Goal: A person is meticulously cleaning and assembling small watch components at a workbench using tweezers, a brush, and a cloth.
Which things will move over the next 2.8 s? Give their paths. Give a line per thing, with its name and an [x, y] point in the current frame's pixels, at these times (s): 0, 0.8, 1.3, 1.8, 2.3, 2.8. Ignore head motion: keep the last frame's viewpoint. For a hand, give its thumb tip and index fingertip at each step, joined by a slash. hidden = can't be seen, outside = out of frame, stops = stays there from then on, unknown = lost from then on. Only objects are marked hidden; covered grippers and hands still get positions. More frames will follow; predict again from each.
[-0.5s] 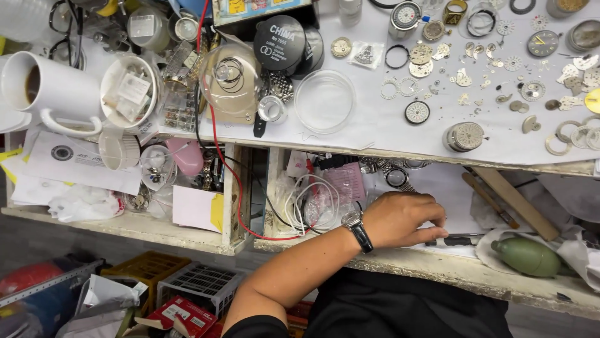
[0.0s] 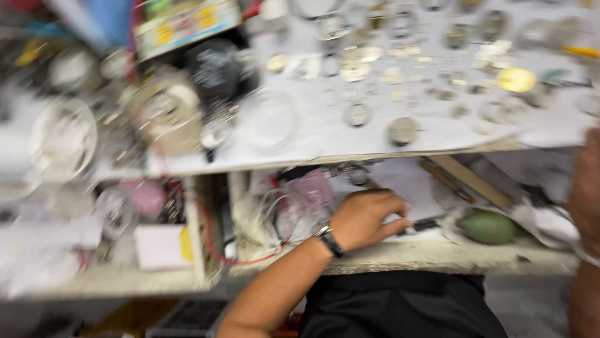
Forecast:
metal tweezers: hidden outside [565, 160] [567, 80] [488, 80] [475, 77]
small round watch movement: hidden outside [519, 57] [472, 37] [430, 19] [425, 18]
left hand: [410, 222]/[404, 215] [415, 231]/[406, 225] [408, 225]/[399, 218] [403, 224]/[394, 218] stops
right hand: [585, 167]/[587, 135] outside [538, 114]/[536, 108] [519, 66]/[526, 38] [453, 47]/[448, 47] [446, 44]/[442, 43]

